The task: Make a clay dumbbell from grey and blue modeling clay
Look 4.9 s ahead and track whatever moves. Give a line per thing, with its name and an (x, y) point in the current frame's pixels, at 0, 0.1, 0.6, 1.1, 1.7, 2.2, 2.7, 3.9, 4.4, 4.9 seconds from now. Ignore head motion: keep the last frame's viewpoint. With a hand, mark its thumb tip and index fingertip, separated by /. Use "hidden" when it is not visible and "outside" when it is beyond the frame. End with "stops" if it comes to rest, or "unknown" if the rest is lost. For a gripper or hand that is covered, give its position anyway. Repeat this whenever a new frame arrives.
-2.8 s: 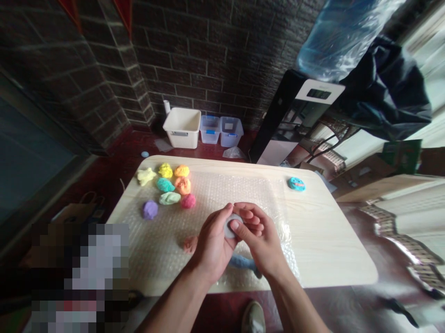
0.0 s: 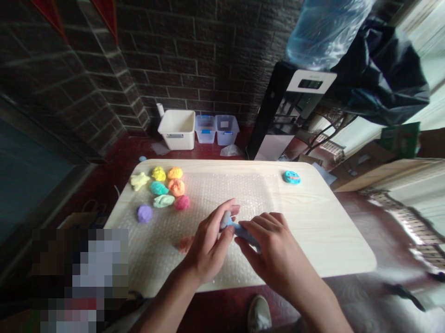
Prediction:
grey clay disc: (225, 219) (225, 219) (228, 223) (231, 224) (231, 228) (228, 235) (235, 212) (241, 206) stops
blue clay rod with grey end: (245, 235) (244, 235) (243, 236) (243, 236) (245, 241) (244, 262) (236, 240) (235, 231) stops
left hand: (233, 223)/(237, 203) (232, 222)/(236, 201) (237, 232)/(241, 203) (238, 236)/(243, 204) (238, 236)/(250, 214) (232, 243)/(255, 224) (223, 227)/(225, 206) (238, 215)/(238, 215) (239, 219)/(240, 219) (243, 221)/(237, 222)
right hand: (238, 236)/(238, 236) (236, 237)/(237, 235) (234, 235)/(235, 234) (234, 234)/(238, 240) (232, 238)/(236, 243) (229, 243)/(230, 243) (229, 224)/(230, 227) (237, 224)/(238, 221) (239, 231)/(241, 222) (237, 224)/(238, 223)

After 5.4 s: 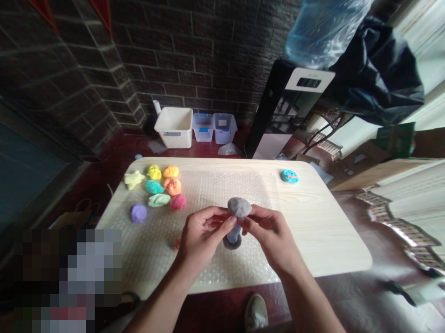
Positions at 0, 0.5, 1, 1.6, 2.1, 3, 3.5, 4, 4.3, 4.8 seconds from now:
blue clay rod with grey end: (234, 231) (236, 229) (236, 230) (240, 230) (236, 231) (236, 232) (236, 233) (235, 237) (233, 245) (229, 249)
left hand: (239, 218)/(236, 218) (234, 216)/(236, 212) (233, 216)/(237, 214) (235, 217)/(242, 213) (234, 215)/(240, 213) (237, 213)/(243, 212) (235, 214)/(242, 219) (244, 219)/(248, 221) (249, 227)/(251, 228) (244, 225)/(242, 235)
right hand: (235, 222)/(234, 219) (235, 222)/(237, 217) (235, 221)/(240, 220) (235, 217)/(239, 216) (235, 217)/(237, 217) (234, 215)/(235, 217) (235, 216)/(239, 216) (253, 215)/(256, 190) (246, 222)/(240, 205) (245, 220)/(238, 208)

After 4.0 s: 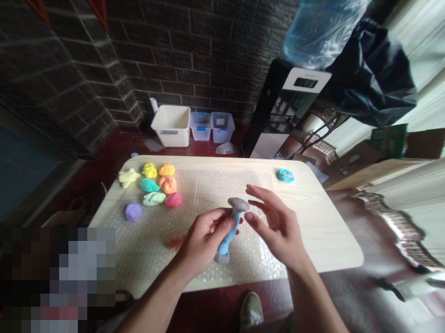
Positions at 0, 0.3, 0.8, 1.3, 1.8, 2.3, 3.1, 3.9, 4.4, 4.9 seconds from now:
grey clay disc: (238, 203) (238, 211) (234, 211) (233, 214) (234, 209) (233, 216) (234, 221) (233, 219) (239, 218) (240, 218)
blue clay rod with grey end: (229, 235) (227, 243) (223, 247) (223, 225) (228, 223) (224, 247) (221, 232) (219, 229) (222, 226) (223, 236)
left hand: (238, 217)/(242, 219) (243, 225)/(245, 227) (239, 223)/(237, 233) (235, 222)/(235, 231) (238, 224)/(236, 228) (236, 221)/(239, 231) (238, 227)/(237, 235) (235, 224)/(231, 236) (237, 223)/(238, 231) (234, 226)/(241, 222)
right hand: (247, 213)/(250, 188) (240, 221)/(234, 204) (239, 219)/(232, 206) (239, 220)/(229, 210) (242, 214)/(237, 204) (246, 216)/(234, 206) (240, 221)/(230, 218) (237, 222)/(226, 213) (243, 222)/(231, 209) (246, 231)/(236, 201)

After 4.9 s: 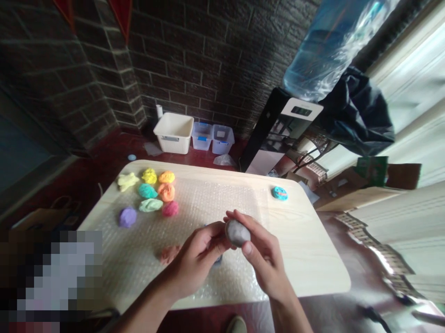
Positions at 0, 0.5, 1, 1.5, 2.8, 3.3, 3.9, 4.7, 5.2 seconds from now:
grey clay disc: (238, 233) (239, 234) (237, 239) (233, 232) (234, 244) (226, 234) (225, 237) (227, 240) (233, 237)
blue clay rod with grey end: (221, 250) (217, 243) (219, 246) (218, 263) (223, 275) hidden hidden hidden hidden
left hand: (231, 240)/(238, 237) (232, 239)/(237, 242) (230, 243)/(238, 245) (230, 236)/(230, 250) (238, 250)/(237, 273) (228, 245)/(229, 256) (227, 246)/(227, 262) (227, 249)/(226, 259) (235, 247)/(233, 264)
right hand: (244, 246)/(236, 216) (234, 237)/(232, 225) (236, 241)/(226, 229) (242, 236)/(230, 218) (244, 240)/(221, 236) (233, 238)/(217, 223) (234, 238)/(217, 229) (231, 233)/(217, 235) (246, 232)/(224, 224)

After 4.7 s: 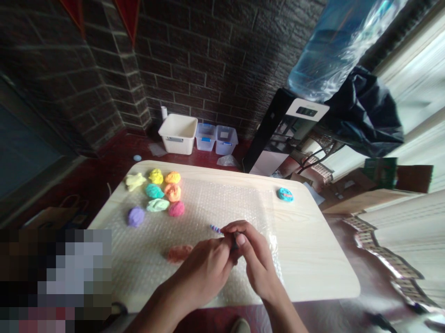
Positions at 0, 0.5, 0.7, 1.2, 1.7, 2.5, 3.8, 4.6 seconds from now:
grey clay disc: (234, 240) (240, 238) (242, 242) (243, 245) (247, 246) (246, 242) (249, 246) (253, 254)
blue clay rod with grey end: hidden hidden (227, 278) (229, 280) (230, 281) (230, 280) (231, 281) (234, 293)
left hand: (234, 249)/(232, 260) (243, 247)/(240, 265) (247, 246)/(245, 267) (248, 251)/(241, 282) (252, 251)/(244, 280) (248, 247)/(248, 272) (253, 258)/(245, 280) (245, 261)/(243, 286)
right hand: (239, 234)/(224, 236) (254, 232)/(232, 225) (252, 244)/(236, 233) (247, 243)/(239, 244) (243, 250)/(238, 246) (259, 241)/(235, 233) (267, 239)/(242, 232) (261, 256)/(242, 260)

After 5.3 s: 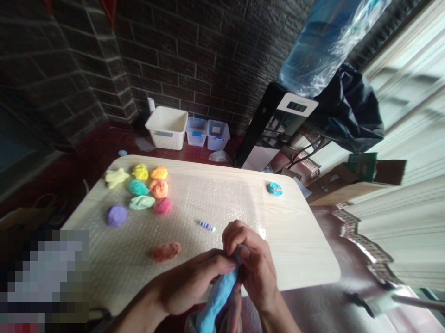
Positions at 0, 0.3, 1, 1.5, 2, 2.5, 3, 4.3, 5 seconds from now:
grey clay disc: (239, 252) (240, 247) (238, 252) (236, 254) (241, 254) (229, 255) (239, 247) (206, 200) (205, 199)
blue clay rod with grey end: (221, 290) (219, 288) (213, 285) (215, 287) (215, 283) (212, 283) (218, 278) (213, 231) (218, 225)
left hand: (233, 261)/(229, 284) (233, 253)/(235, 285) (235, 253)/(232, 288) (236, 259)/(227, 314) (235, 257)/(234, 305) (237, 257)/(231, 274) (234, 251)/(233, 275) (214, 217)/(220, 213) (219, 221)/(220, 217)
right hand: (239, 249)/(228, 263) (256, 249)/(226, 242) (242, 256)/(221, 254) (241, 252)/(224, 263) (240, 264)/(218, 247) (234, 240)/(228, 254) (247, 233)/(218, 239) (259, 213)/(241, 210) (218, 236)/(215, 236)

